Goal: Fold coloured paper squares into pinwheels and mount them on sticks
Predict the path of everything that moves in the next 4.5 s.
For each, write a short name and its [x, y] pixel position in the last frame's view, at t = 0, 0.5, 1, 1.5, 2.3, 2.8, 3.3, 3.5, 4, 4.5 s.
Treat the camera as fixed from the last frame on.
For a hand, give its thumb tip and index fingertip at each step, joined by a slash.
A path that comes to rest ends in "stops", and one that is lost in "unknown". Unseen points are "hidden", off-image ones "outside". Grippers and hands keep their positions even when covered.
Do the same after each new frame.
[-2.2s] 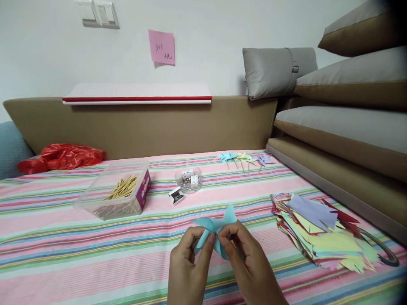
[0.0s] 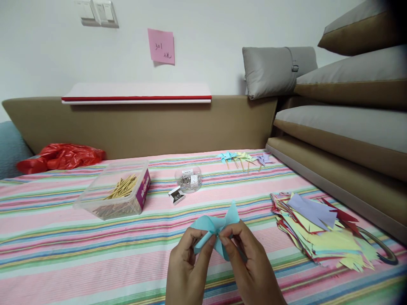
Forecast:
light blue paper pinwheel: [216, 228] [216, 227] [217, 231] [218, 238] [221, 242] [224, 279] [222, 268] [220, 241] [213, 230] [213, 230]
left hand: [216, 235]/[215, 244] [215, 235]/[215, 244] [217, 240]/[215, 244] [213, 244]/[214, 247] [216, 244]/[215, 250] [204, 267]/[219, 263] unknown
right hand: [226, 235]/[221, 243] [225, 236]/[220, 243] [228, 240]/[223, 244] [225, 241]/[229, 224] [226, 242]/[224, 246] [234, 269]/[229, 271] [228, 262]/[227, 260] [224, 241]/[223, 246] [215, 230]/[208, 233] [212, 231]/[207, 233]

